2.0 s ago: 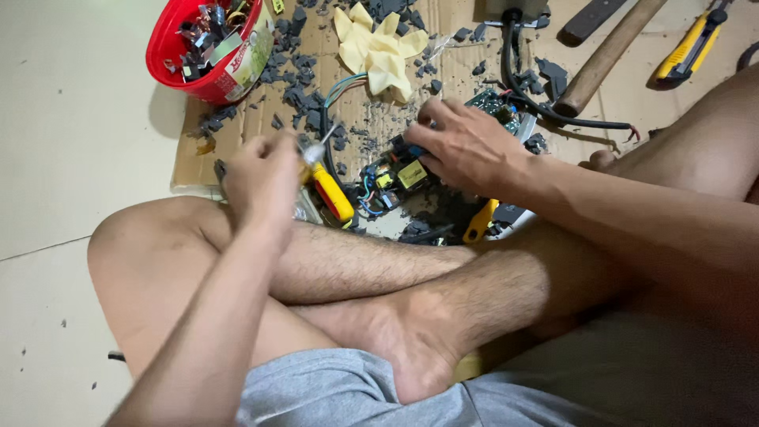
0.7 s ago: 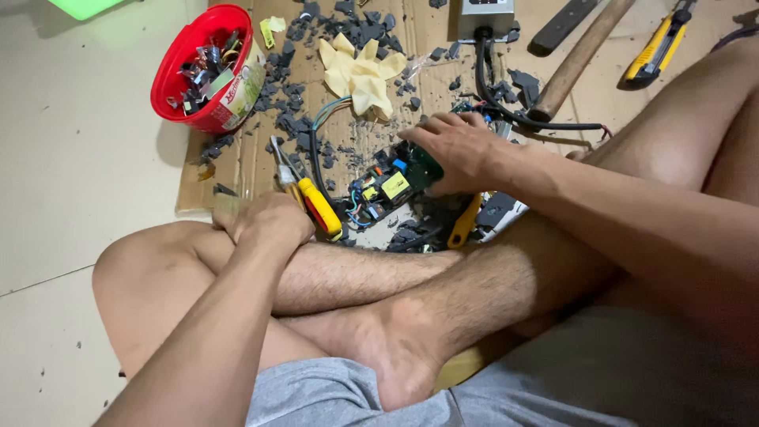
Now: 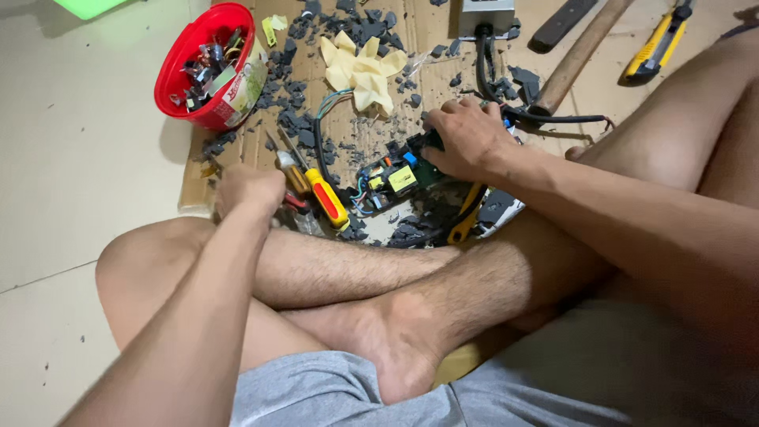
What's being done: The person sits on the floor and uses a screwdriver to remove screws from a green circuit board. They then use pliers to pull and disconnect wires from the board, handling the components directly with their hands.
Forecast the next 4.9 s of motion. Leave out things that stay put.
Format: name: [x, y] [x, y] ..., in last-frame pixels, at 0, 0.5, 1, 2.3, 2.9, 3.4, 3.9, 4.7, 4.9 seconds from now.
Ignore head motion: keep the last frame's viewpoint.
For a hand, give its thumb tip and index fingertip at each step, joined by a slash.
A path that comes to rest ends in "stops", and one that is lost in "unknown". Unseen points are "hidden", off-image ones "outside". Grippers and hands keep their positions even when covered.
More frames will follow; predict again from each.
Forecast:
red and black pliers: [288, 202] [292, 197] [285, 185] [337, 175] [345, 167] [383, 178] [383, 171] [382, 161] [414, 179]
left hand: [268, 186]/[262, 187] [268, 188]/[260, 194] [290, 213]/[288, 210] [329, 215]/[321, 211] [326, 203]/[325, 189] [389, 218]/[381, 211] [396, 200]/[379, 196] [396, 216]/[383, 219] [413, 207]/[397, 214]
right hand: [427, 154]/[430, 134] [429, 160]/[429, 131] [433, 190]/[426, 124] [433, 187]/[443, 131] [430, 188]/[442, 130] [431, 196]/[442, 129] stops

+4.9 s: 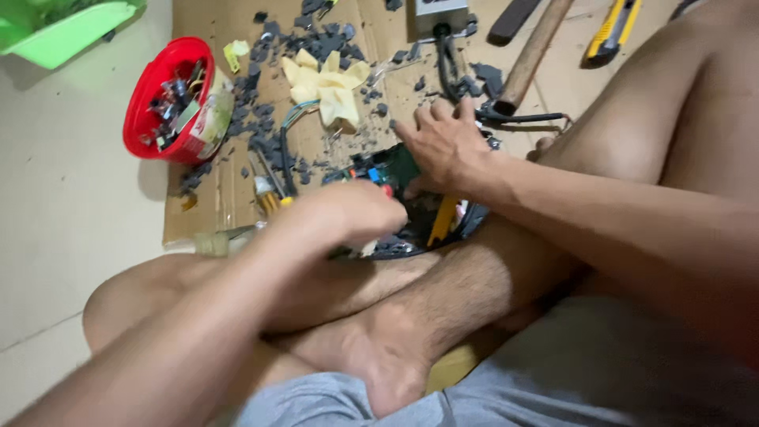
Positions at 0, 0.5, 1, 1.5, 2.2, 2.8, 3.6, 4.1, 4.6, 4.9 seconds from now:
green circuit board with cable: [395, 167] [393, 172] [393, 172] [399, 164] [400, 172] [401, 176] [398, 178] [395, 178] [381, 189] [381, 189]
red and black pliers: [383, 191] [348, 181] hidden hidden [348, 183] [346, 199] [352, 199] [339, 187] [335, 195] [271, 199]
small blue component: [374, 174] [374, 174] [374, 174] [374, 174] [374, 174] [374, 174] [374, 174] [379, 156] [385, 141] [304, 114]
left hand: [384, 220]/[372, 227] [339, 206]/[324, 216] [354, 204]/[337, 211] [393, 201]/[365, 195] [345, 203]/[334, 213] [334, 211]/[311, 208] [341, 231]/[313, 216] [342, 229]/[320, 204] [339, 232]/[332, 212] [278, 226]/[265, 213]
right hand: [407, 204]/[406, 139] [404, 208]/[410, 140] [404, 203]/[410, 137] [406, 200]/[413, 143] [406, 145]/[436, 153] [406, 150]/[438, 154] [407, 156]/[438, 160] [404, 155]/[413, 135] [379, 168]/[380, 160] [375, 161]/[390, 162]

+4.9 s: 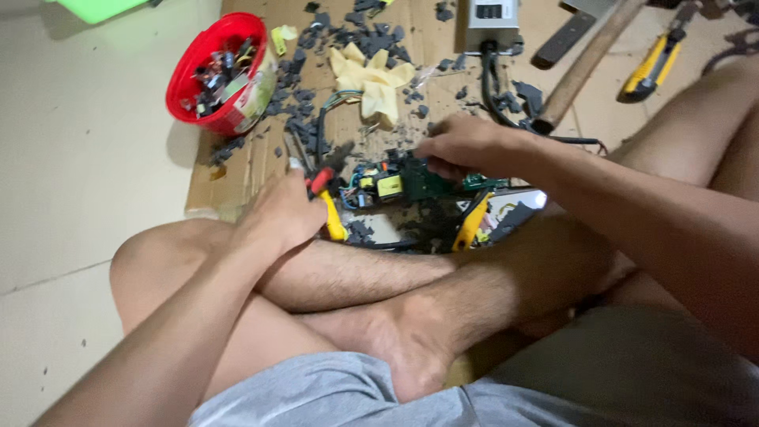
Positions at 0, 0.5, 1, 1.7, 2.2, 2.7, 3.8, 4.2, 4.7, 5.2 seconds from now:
green circuit board with cable: [423, 183] [423, 183] [423, 183] [423, 175] [424, 174] [423, 176] [417, 172] stops
red and black pliers: [319, 179] [293, 211] [214, 173] [272, 174] stops
orange-handled brush: hidden hidden hidden hidden hidden hidden [339, 145] [313, 116] [377, 166] [363, 165]
small blue component: [355, 105] [243, 57] [198, 92] stops
left hand: [319, 207]/[303, 194] [340, 228]/[331, 209] [286, 182]/[265, 177] [259, 244]/[220, 238] [265, 236]/[228, 226] [245, 218]/[228, 214] [335, 194]/[310, 190] [326, 169]/[319, 181] [351, 219]/[359, 208] [342, 174]/[328, 213]
right hand: [414, 159]/[427, 162] [266, 64]/[263, 62] [401, 125]/[411, 144] [437, 190]/[444, 148] [436, 190]/[444, 149] [436, 182]/[445, 148] [456, 199]/[455, 135] [453, 194]/[462, 132] [453, 183]/[464, 128] [449, 188]/[466, 127]

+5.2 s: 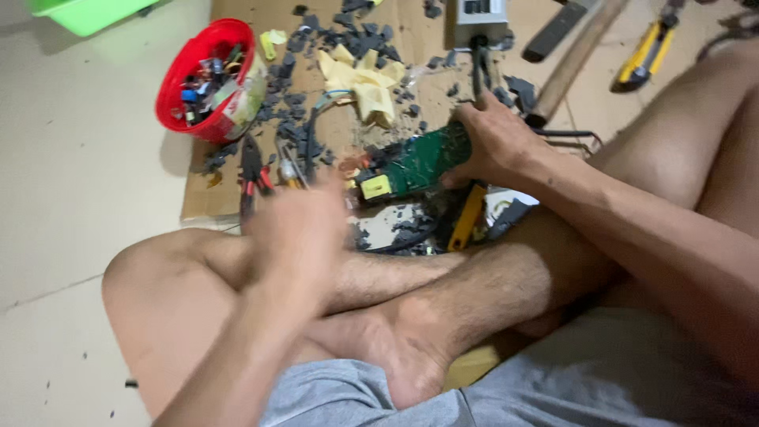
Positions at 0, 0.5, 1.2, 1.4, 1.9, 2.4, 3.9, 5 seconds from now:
orange-handled brush: [352, 167] [387, 165] [365, 191] [348, 177] [383, 168] [326, 155] [253, 154] [242, 172]
left hand: [331, 177]/[319, 216] [367, 203]/[379, 173] [350, 206]/[358, 198] [324, 196]/[337, 186] [314, 178]/[323, 173] [290, 166]/[306, 170] [282, 182]/[263, 177] [270, 188]/[240, 185]
right hand: [441, 188]/[457, 126] [447, 193]/[457, 137] [443, 192]/[451, 126] [442, 193]/[451, 126] [436, 198]/[449, 141] [437, 198]/[448, 139] [421, 188]/[426, 169] [424, 193]/[422, 173]

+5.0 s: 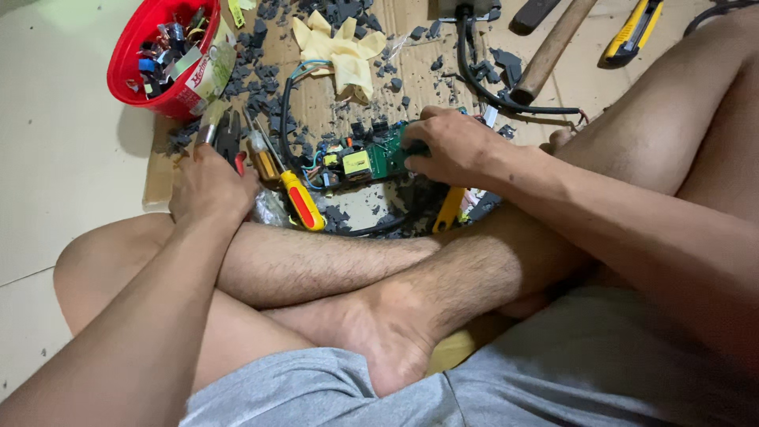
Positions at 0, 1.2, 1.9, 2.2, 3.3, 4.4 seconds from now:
amber-handled screwdriver: [259, 146] [259, 149] [362, 168] [363, 161] [362, 162] [342, 115]
left hand: [243, 167]/[209, 163] [274, 168]/[254, 160] [361, 190]/[359, 164] [364, 173]/[359, 160] [376, 174]/[368, 168] [326, 117]/[342, 123]
right hand: [408, 173]/[406, 151] [424, 175]/[417, 126] [398, 181]/[409, 133] [396, 181]/[407, 134] [400, 173]/[404, 132] [401, 176]/[406, 132]

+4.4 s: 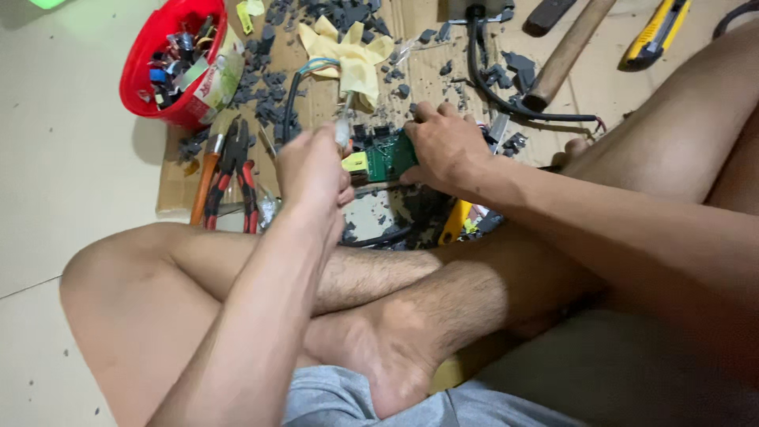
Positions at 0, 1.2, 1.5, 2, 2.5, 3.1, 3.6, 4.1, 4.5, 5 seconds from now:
amber-handled screwdriver: [344, 130] [337, 139] [335, 141] [349, 145] [361, 148] [362, 156] [363, 163] hidden hidden hidden
left hand: [327, 133]/[344, 137] [365, 128]/[365, 140] [342, 156]/[342, 146] [347, 158]/[353, 152] [343, 156]/[354, 161] [369, 166]/[362, 161] [366, 169]/[361, 177] [364, 165]/[359, 174] [369, 159]/[374, 162] [386, 170]/[383, 166]

